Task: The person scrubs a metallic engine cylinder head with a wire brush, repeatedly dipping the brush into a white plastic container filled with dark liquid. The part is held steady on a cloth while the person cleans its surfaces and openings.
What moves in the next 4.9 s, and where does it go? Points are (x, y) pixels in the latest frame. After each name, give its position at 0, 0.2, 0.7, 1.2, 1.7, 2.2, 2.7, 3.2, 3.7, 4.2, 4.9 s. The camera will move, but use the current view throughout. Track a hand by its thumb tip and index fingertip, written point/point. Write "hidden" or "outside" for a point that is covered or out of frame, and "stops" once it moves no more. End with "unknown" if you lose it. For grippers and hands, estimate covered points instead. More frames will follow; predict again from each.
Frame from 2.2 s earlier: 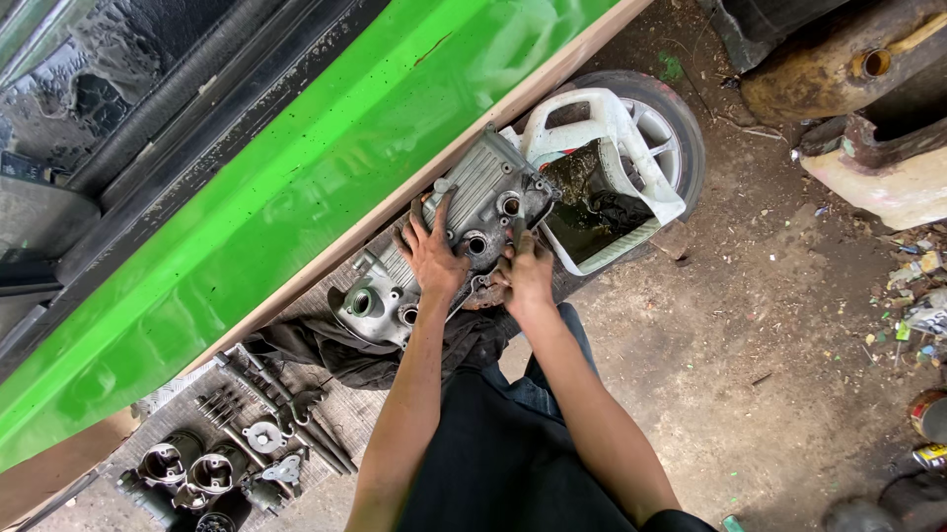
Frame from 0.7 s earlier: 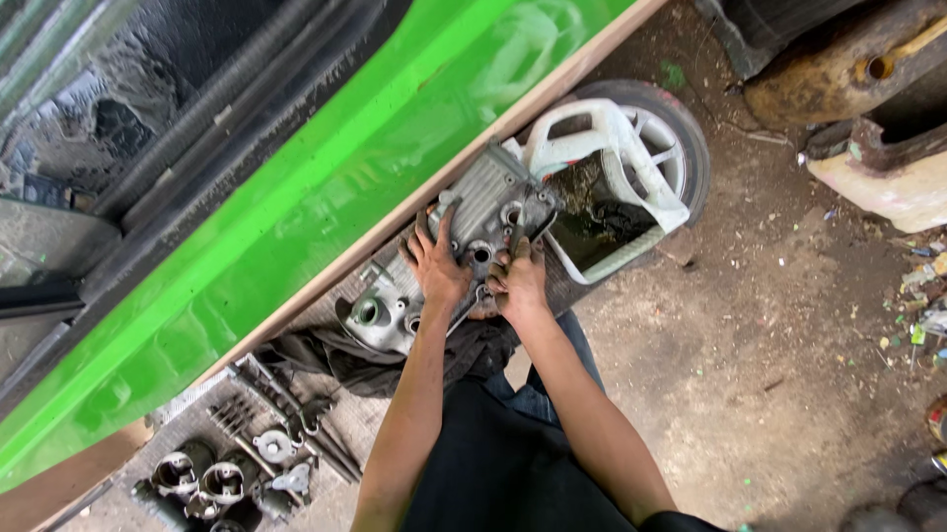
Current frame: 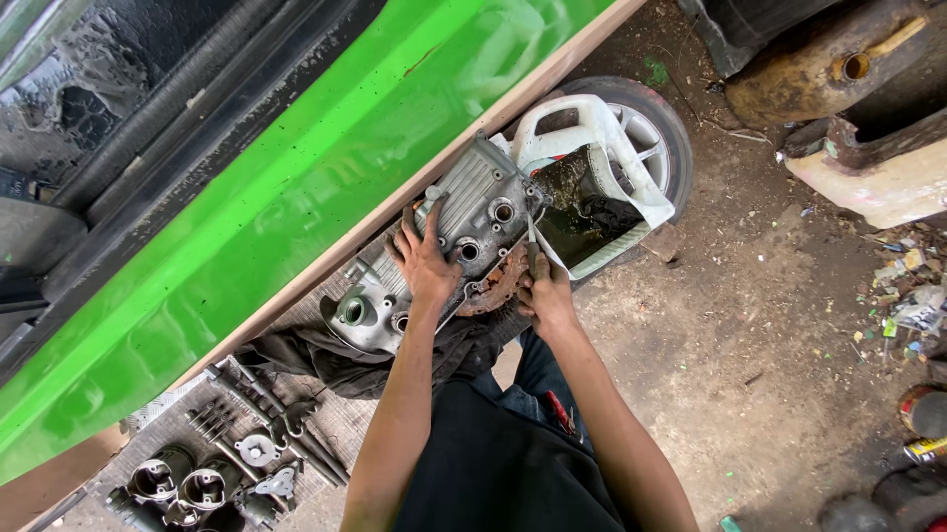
right hand: (537, 256)/(525, 252) (521, 240)/(506, 249) (524, 242)/(511, 253) (531, 240)/(514, 249) (546, 241)/(536, 255) (543, 276)/(536, 245) (551, 253)/(541, 231) (544, 254)/(545, 238) (527, 269)/(537, 236) (524, 264)/(548, 232) (513, 272)/(525, 265)

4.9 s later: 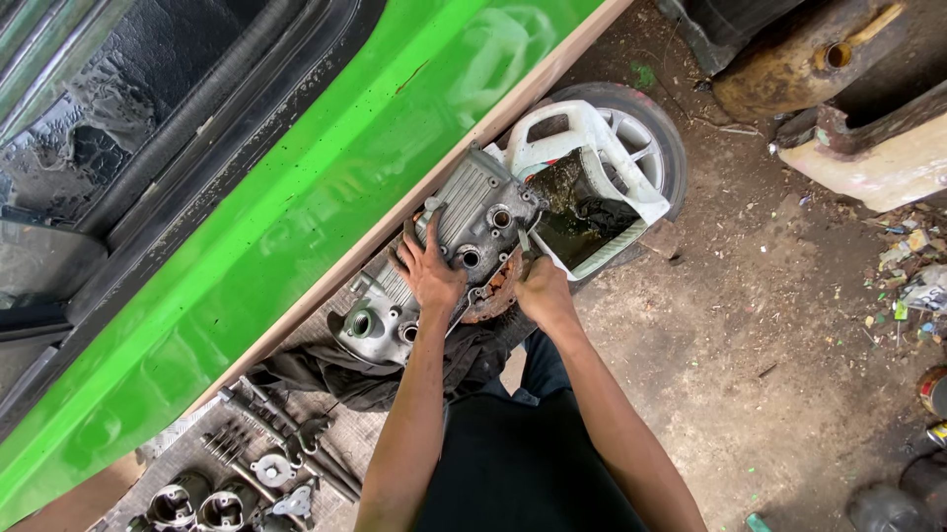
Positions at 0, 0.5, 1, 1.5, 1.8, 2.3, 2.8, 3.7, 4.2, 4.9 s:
small wire brush: (525, 247) (521, 232) (510, 238) (505, 231) (506, 233) (518, 238) (503, 246) (522, 237) (519, 239) (499, 219)
right hand: (516, 276)/(527, 270) (513, 237)/(510, 246) (502, 244)/(501, 235) (506, 238)/(497, 248) (498, 235)/(492, 247) (505, 247)/(510, 257) (495, 260)/(495, 253) (515, 245)/(508, 257) (513, 252)/(513, 262) (498, 221)/(493, 238)

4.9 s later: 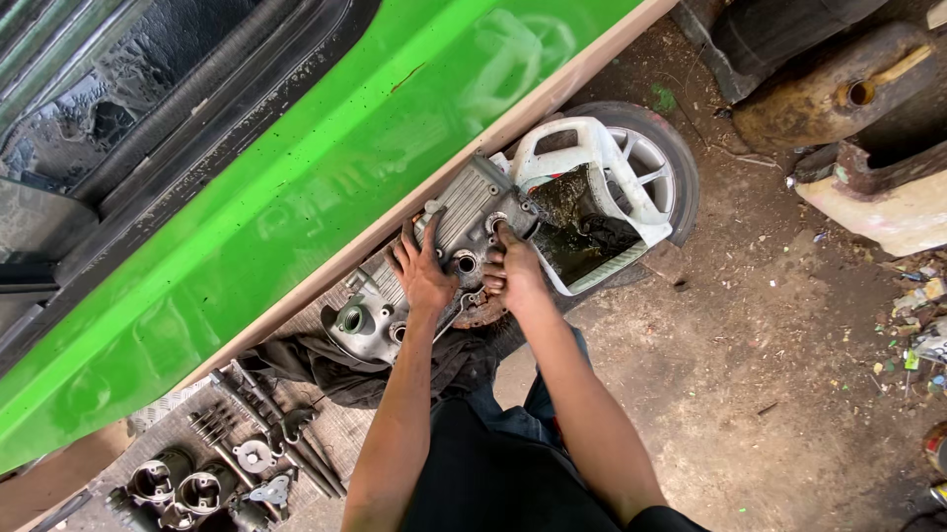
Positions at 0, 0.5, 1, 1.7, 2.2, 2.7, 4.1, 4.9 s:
small wire brush: (502, 225) (500, 241) (510, 245) (563, 199) (520, 234) (511, 238) (506, 225) (499, 222)
right hand: (500, 227)/(494, 242) (496, 244)/(493, 258) (515, 243)/(496, 255) (560, 208)/(547, 216) (517, 246)/(507, 252) (506, 241)/(496, 247) (497, 225)/(486, 230) (493, 217)/(486, 222)

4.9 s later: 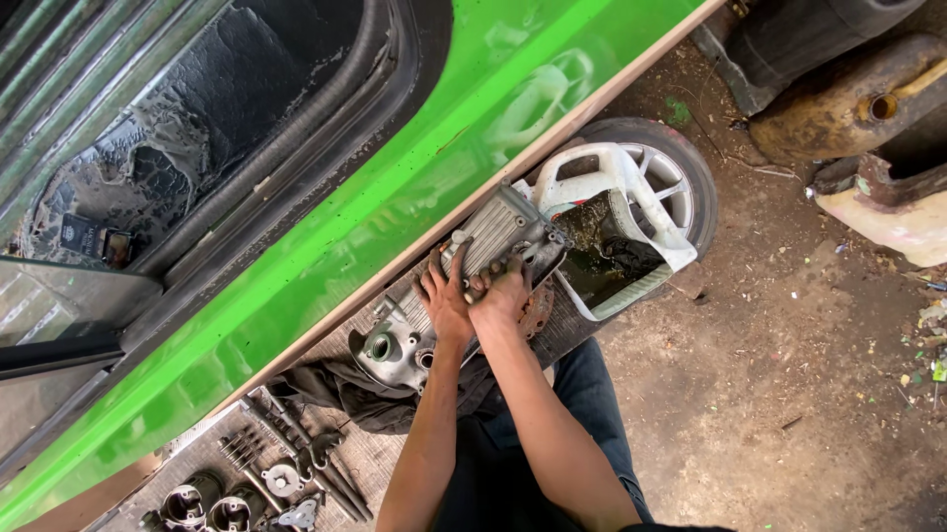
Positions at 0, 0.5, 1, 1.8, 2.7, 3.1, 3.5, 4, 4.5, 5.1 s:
small wire brush: (519, 256) (525, 258) (594, 242) (565, 232) (541, 215) (561, 231) (574, 244) (580, 261) (587, 249) (562, 230)
left hand: (476, 290)/(460, 243) (478, 305)/(461, 243) (484, 298)/(460, 244) (513, 286)/(461, 240) (519, 289)/(453, 233) (520, 288)/(453, 231) (517, 287)/(453, 230) (516, 284)/(452, 232) (538, 308)/(501, 244) (546, 307)/(503, 248)
right hand: (512, 251)/(506, 257) (527, 256)/(520, 264) (600, 263)/(602, 246) (590, 241)/(577, 229) (558, 224)/(548, 212) (583, 243)/(575, 226) (598, 256)/(588, 239) (599, 275)/(592, 266) (600, 253)/(594, 256) (584, 238)/(578, 235)

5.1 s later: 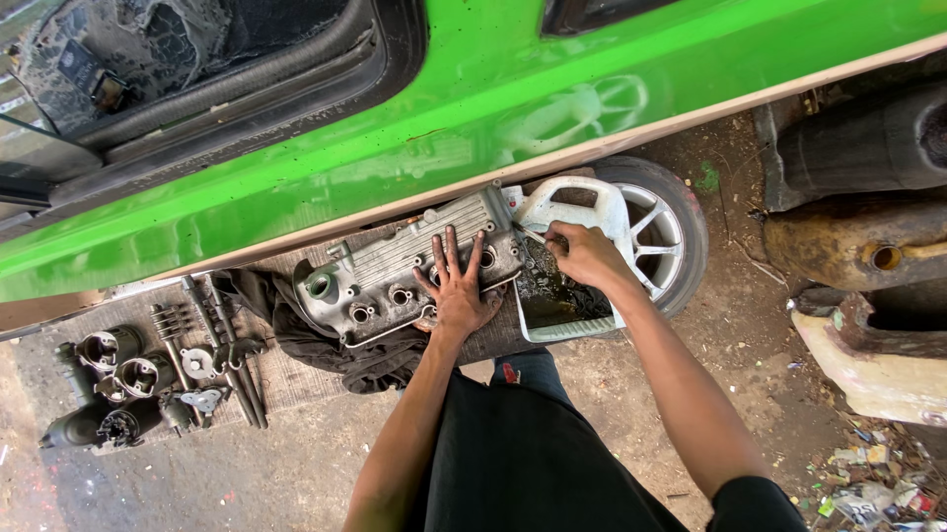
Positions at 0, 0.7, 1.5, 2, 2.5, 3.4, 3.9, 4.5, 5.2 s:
small wire brush: (539, 238) (536, 244) (551, 262) (559, 263) (561, 261) (539, 283) (538, 280) (542, 275) (545, 282)
right hand: (556, 254)/(553, 249) (558, 264)/(547, 255) (569, 274)/(563, 256) (570, 277)/(568, 260) (577, 270)/(574, 261) (555, 297)/(550, 300) (553, 293)/(548, 294) (555, 293)/(556, 280) (554, 294)/(556, 287)

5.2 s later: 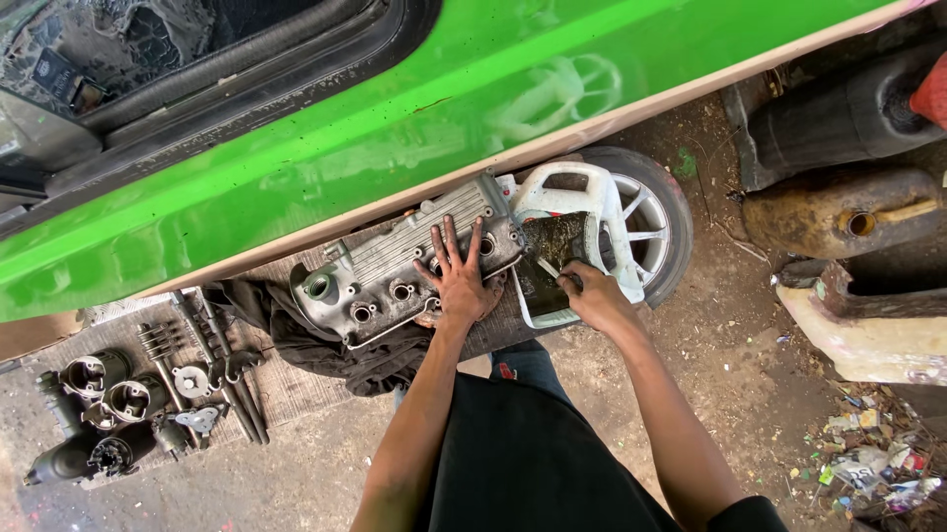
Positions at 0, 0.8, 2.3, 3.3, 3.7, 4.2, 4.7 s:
right hand: (562, 282)/(561, 275) (562, 282)/(557, 270) (559, 282)/(559, 274) (557, 283)/(558, 273) (540, 287)/(536, 282) stops

